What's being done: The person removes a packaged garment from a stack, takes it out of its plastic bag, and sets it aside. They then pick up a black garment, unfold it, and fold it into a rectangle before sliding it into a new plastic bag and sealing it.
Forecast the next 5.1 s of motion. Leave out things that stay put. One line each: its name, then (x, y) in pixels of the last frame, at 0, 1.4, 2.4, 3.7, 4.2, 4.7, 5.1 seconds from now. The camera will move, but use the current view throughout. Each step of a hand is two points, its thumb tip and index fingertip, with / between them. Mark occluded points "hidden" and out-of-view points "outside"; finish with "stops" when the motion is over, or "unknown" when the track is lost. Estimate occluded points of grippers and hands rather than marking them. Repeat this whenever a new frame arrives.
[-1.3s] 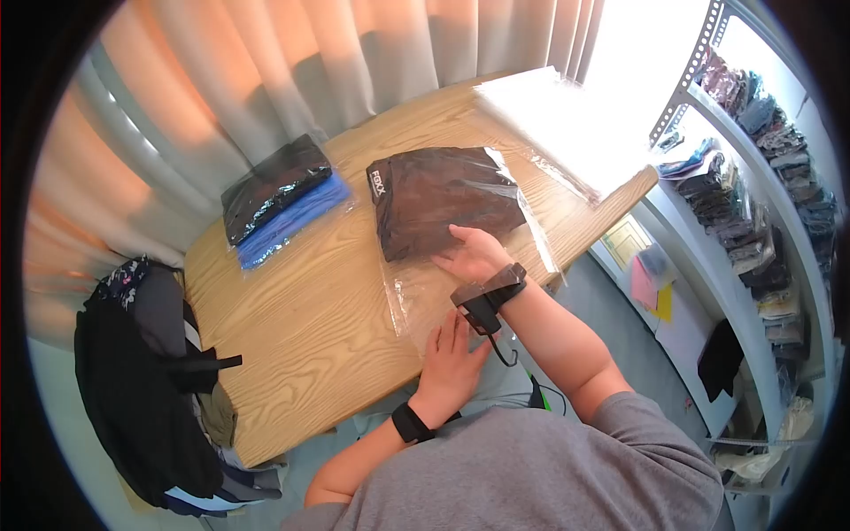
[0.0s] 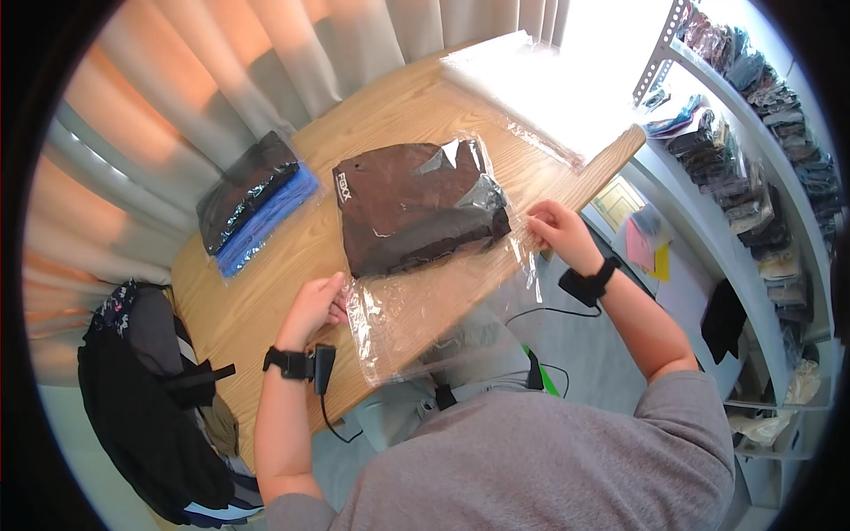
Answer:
dark garment in clear plastic bag: (420, 210) (368, 223) (412, 244) (415, 259) (398, 253) (408, 251) (404, 249)
left hand: (345, 280)/(345, 296) (202, 182)/(213, 186) (340, 316)/(355, 324) (335, 309)/(348, 333) (379, 300)/(355, 265) (412, 309)/(404, 255) (413, 305)/(406, 255)
right hand: (529, 228)/(529, 218) (488, 80)/(475, 97) (529, 246)/(519, 257) (429, 310)/(409, 278) (441, 277)/(434, 242) (453, 265)/(435, 237) (450, 261)/(436, 236)

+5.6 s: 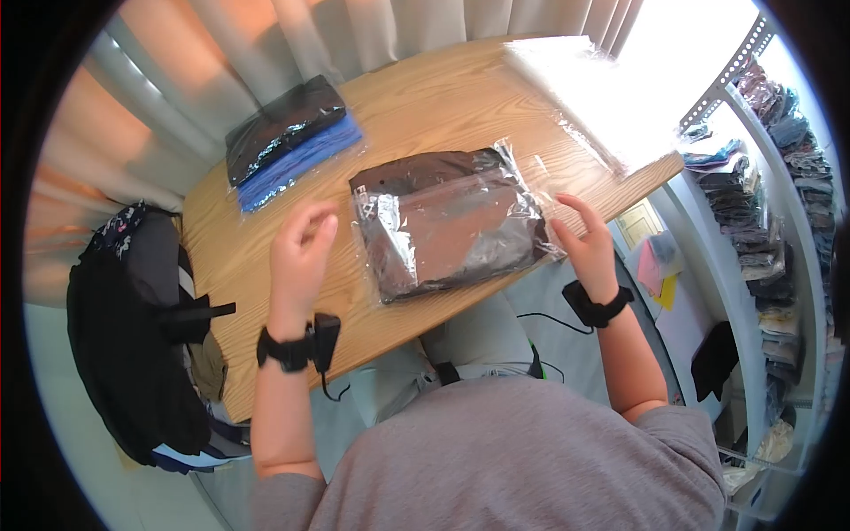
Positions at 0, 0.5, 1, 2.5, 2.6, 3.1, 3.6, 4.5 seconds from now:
dark garment in clear plastic bag: (449, 223) (450, 231) (454, 236) (443, 219) (442, 217) (444, 218) (449, 226) (409, 172)
left hand: (332, 219)/(334, 210) (364, 277)/(364, 289) (361, 276)/(366, 293) (436, 275)/(434, 220) (435, 276)/(434, 222) (435, 277)/(434, 222) (400, 305)/(398, 274) (299, 160)/(309, 167)
right hand: (555, 222)/(562, 199) (562, 234)/(564, 245) (559, 236)/(561, 248) (496, 256)/(479, 223) (495, 255)/(479, 223) (495, 258)/(480, 224) (530, 240)/(516, 222) (513, 170)/(507, 141)

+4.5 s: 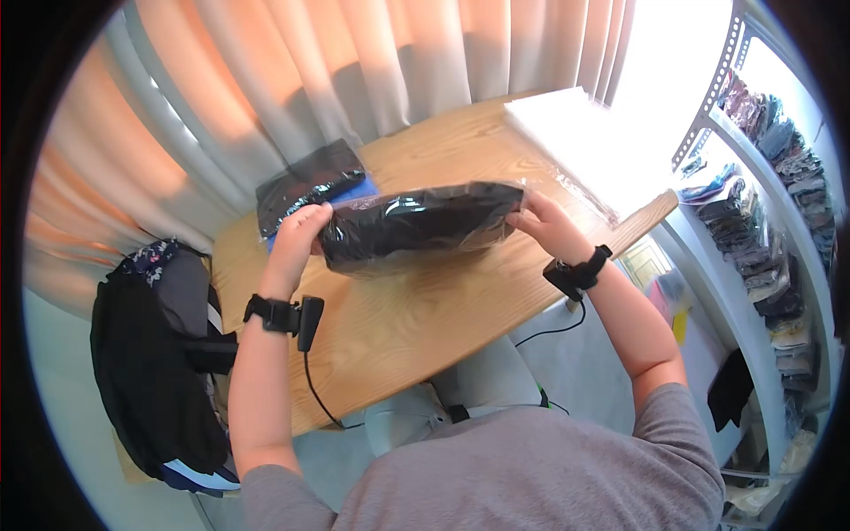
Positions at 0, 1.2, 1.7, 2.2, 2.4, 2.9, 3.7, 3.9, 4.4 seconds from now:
dark garment in clear plastic bag: (420, 226) (404, 269) (296, 164) stops
black pants with straps: (154, 382) (154, 382) (154, 382) (154, 382) (154, 382) (154, 382) (135, 352) (175, 344) (357, 308)
left hand: (329, 213)/(336, 220) (347, 312)/(336, 277) (247, 205)/(236, 185) (269, 217)/(264, 197) (264, 217)/(250, 196) (141, 300)/(124, 284) (128, 326)/(136, 320) (152, 274)/(162, 267) (341, 273)/(362, 297)
right hand: (507, 221)/(502, 196) (468, 252)/(460, 237) (342, 132)/(343, 128) (342, 176)/(329, 160) (344, 168)/(330, 157) (388, 228)/(381, 226) (424, 245)/(419, 249) (426, 242)/(418, 248) (432, 232)/(413, 244)

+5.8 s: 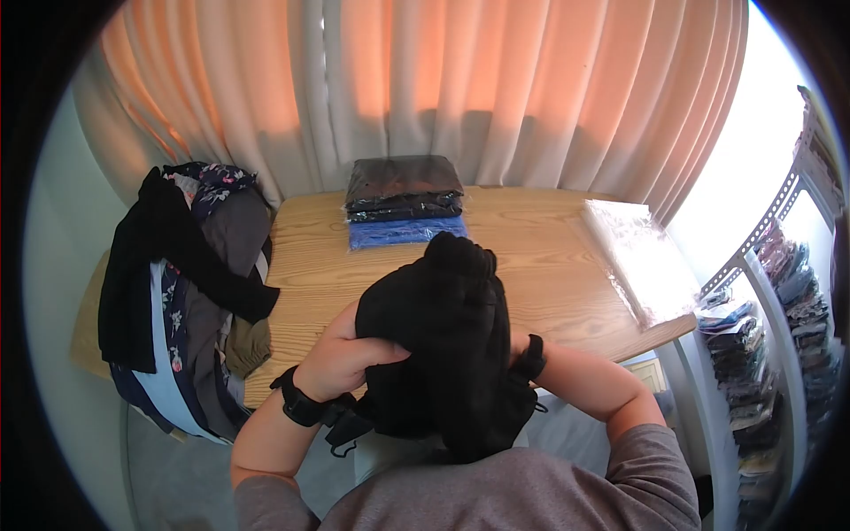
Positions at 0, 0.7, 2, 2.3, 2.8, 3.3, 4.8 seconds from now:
black pants with straps: (441, 345) (557, 311) (548, 335) (568, 303) (572, 342) (563, 308) (542, 169)
left hand: (399, 360)/(416, 292) (509, 272)/(503, 240) (575, 254)/(566, 264) (519, 215)/(522, 212) (569, 256)/(600, 255) (572, 192)/(552, 160) outside
right hand: (457, 329)/(426, 331) (658, 270)/(640, 257) (569, 309)/(586, 270) (661, 277)/(645, 255) (609, 274)/(579, 264) (607, 230)/(584, 216) (534, 359)/(543, 349)

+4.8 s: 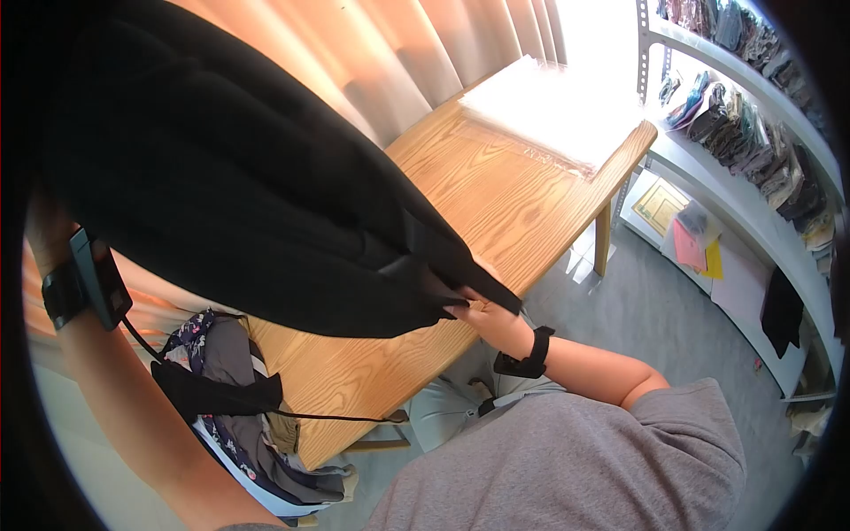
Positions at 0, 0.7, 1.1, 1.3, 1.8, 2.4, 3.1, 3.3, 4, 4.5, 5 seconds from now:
black pants with straps: (266, 192) (411, 297) (422, 322) (430, 319) (432, 318) (426, 322) (427, 291) (407, 301) (385, 315) (386, 313) (347, 282)
left hand: (65, 172)/(63, 143) (245, 353)/(249, 347) (289, 356)/(283, 341) (321, 339)/(316, 329) (315, 324)/(312, 325) (387, 340)/(381, 302) (386, 316)/(370, 282) (304, 354)/(288, 332) (295, 375)/(309, 369) (298, 364)/(309, 360) (209, 346)/(200, 315)
right hand: (450, 307)/(453, 292) (502, 195)/(497, 191) (509, 218)/(521, 214) (508, 225)/(509, 213) (511, 218)/(513, 214) (497, 246)/(498, 230) (488, 202)/(477, 203) (452, 205)/(448, 191) (341, 382)/(307, 363) (339, 389)/(305, 359) (320, 255)/(314, 238)

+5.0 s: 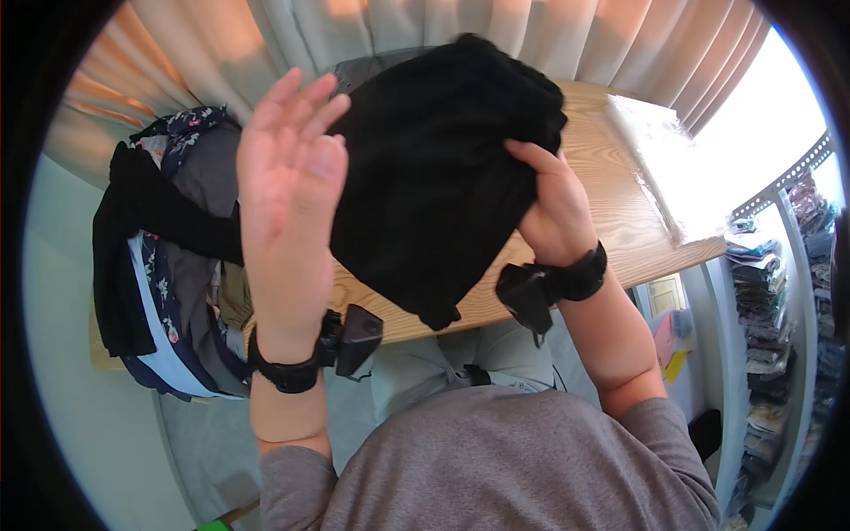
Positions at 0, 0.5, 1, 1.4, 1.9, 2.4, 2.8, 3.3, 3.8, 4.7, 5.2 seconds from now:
black pants with straps: (438, 173) (474, 237) (474, 237) (474, 237) (474, 237) (474, 237) (474, 237) (474, 237) (414, 285) (415, 274) (435, 266)
empty clear plastic bag: hidden hidden hidden (688, 168) (680, 174) (687, 157) (609, 133) (583, 180) stops
left hand: (315, 129)/(301, 72) (402, 210)/(381, 167) (447, 275)/(459, 216) (447, 289)/(461, 226) (449, 291)/(460, 228) (448, 292)/(463, 228) (423, 325)/(446, 262) (389, 346)/(408, 280) (366, 304)/(330, 256) (417, 296)/(388, 235) (441, 285)/(427, 224)
right hand: (514, 135)/(505, 111) (605, 239)/(620, 208) (521, 240)/(506, 205) (631, 180)/(635, 166) (691, 215)/(686, 213) (653, 149)/(657, 149) (541, 166)/(545, 163) (560, 207)/(559, 199) (520, 252)/(524, 254) (466, 279)/(490, 212) (482, 275)/(495, 224)

